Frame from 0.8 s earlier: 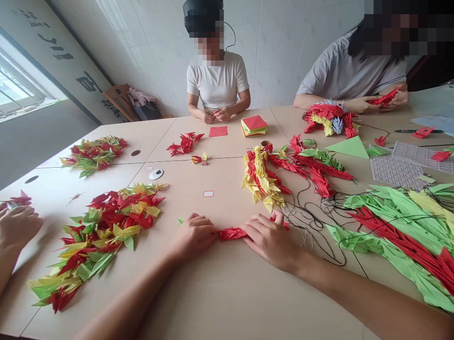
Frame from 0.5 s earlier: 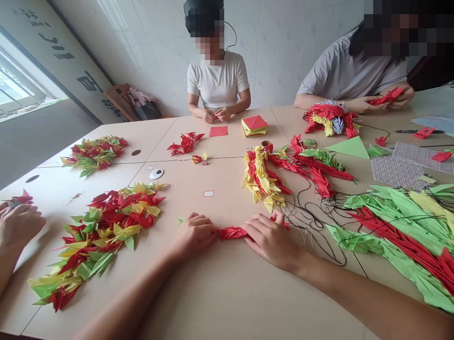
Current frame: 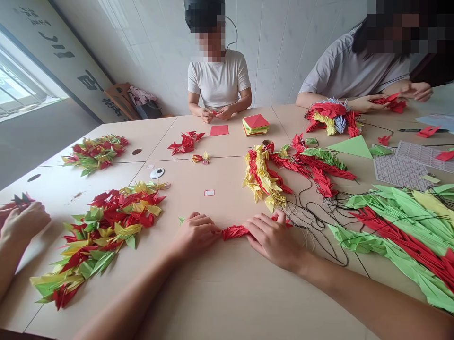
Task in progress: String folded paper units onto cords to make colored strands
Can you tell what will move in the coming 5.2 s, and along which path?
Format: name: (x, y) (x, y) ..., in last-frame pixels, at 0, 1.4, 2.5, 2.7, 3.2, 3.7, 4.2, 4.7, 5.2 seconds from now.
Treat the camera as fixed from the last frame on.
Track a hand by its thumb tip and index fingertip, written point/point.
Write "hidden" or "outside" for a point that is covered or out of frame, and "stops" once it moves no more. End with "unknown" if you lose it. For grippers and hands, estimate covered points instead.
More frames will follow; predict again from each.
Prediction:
left hand: (220, 233)/(221, 234) (225, 237)/(227, 230) (224, 233)/(227, 236) (217, 228)/(218, 235) (209, 227)/(211, 229) (211, 224)/(214, 226) (214, 226)/(216, 226) (211, 230)/(213, 232) (228, 245)/(226, 237)
right hand: (250, 232)/(244, 229) (250, 231)/(244, 228) (250, 233)/(243, 230) (249, 232)/(242, 229) (250, 230)/(242, 225) (249, 229)/(243, 225) (250, 228)/(243, 223) (246, 240)/(239, 223) (249, 241)/(245, 243)

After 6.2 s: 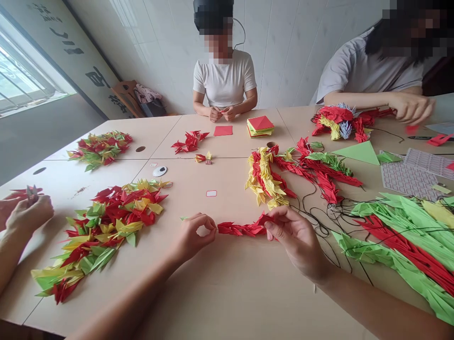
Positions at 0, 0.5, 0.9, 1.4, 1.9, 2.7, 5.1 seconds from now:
strand of red paper units on white cord: (243, 229) (239, 229) (238, 233) (233, 234) (223, 247) (182, 233) (188, 284)
single red folded paper unit: hidden (276, 236) (275, 241) (283, 231) (308, 212) (299, 240) hidden
left hand: (211, 230)/(209, 234) (207, 223)/(213, 224) (207, 217)/(213, 213) (201, 223)/(202, 228) (192, 234)/(186, 239) (158, 222)/(152, 230) (142, 263)/(133, 254)
right hand: (267, 223)/(269, 221) (283, 243)/(287, 240) (283, 249)/(286, 247) (291, 236)/(293, 233) (309, 219)/(312, 221) (305, 245)/(306, 250) unknown

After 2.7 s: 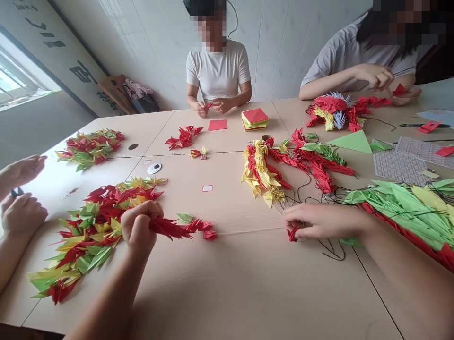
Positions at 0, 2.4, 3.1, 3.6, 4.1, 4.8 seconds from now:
strand of red paper units on white cord: (177, 229) (184, 280) stops
single red folded paper unit: (294, 230) hidden hidden hidden hidden (252, 219)
left hand: (152, 219)/(146, 226) (139, 260)/(130, 252) (114, 253)/(115, 243) (122, 265)/(124, 268) (133, 253)/(137, 260) (243, 215)/(240, 222)

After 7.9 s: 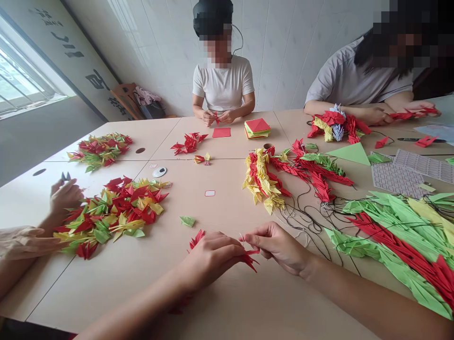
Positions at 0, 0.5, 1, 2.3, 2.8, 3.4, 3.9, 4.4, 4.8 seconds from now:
single red folded paper unit: (248, 259) (249, 263) (243, 249) (237, 239) (243, 248) (251, 240) stops
left hand: (245, 258)/(251, 255) (248, 263)/(250, 263) (244, 258)/(241, 252) (238, 246)/(235, 244) (244, 252)/(241, 250) (240, 243)/(241, 229) (244, 249)/(237, 255) (242, 259)/(238, 264) (247, 269)/(240, 270)
right hand: (244, 239)/(245, 249) (241, 249)/(240, 250) (249, 226)/(244, 231) (253, 222)/(249, 229) (249, 244)/(245, 242) (254, 226)/(248, 212) (246, 242)/(249, 249) (246, 262)/(251, 264) (245, 274)/(247, 275)

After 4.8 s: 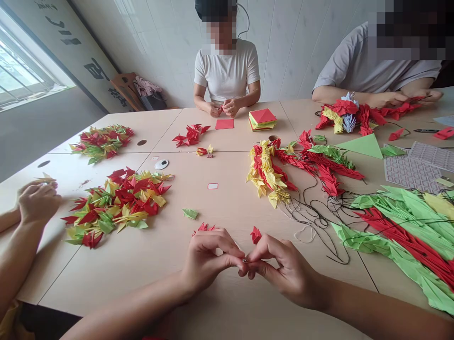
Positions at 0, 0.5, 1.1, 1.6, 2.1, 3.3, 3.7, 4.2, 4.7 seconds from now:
left hand: (251, 263)/(243, 263) (253, 268)/(246, 266) (251, 270)/(246, 267) (253, 265)/(245, 266) (255, 263)/(248, 257) (249, 246)/(247, 247) (243, 239)/(248, 235) (245, 243)/(244, 241) (244, 244)/(247, 249)
right hand: (249, 268)/(251, 269) (250, 266)/(251, 268) (249, 264)/(249, 270) (256, 263)/(244, 262) (264, 252)/(249, 249) (276, 210)/(277, 215) (280, 224)/(280, 228) (267, 231)/(266, 228) (260, 237)/(258, 243)

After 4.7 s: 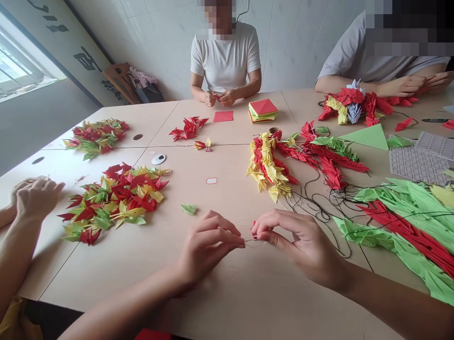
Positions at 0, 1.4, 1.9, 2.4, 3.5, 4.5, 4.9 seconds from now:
thin metal needle: (250, 240) (246, 242) (249, 256) (249, 266) (245, 274) (246, 270) (245, 268)
left hand: (243, 241)/(247, 245) (249, 253)/(244, 241) (243, 240)/(243, 245) (250, 249)/(249, 256) (255, 263)/(248, 264) (253, 260)/(248, 261) (248, 244)/(242, 252)
right hand: (261, 234)/(259, 239) (258, 246)/(256, 243) (257, 252)/(258, 246) (254, 252)/(261, 243) (252, 256)/(244, 256) (273, 198)/(274, 196) (268, 233)/(254, 235)

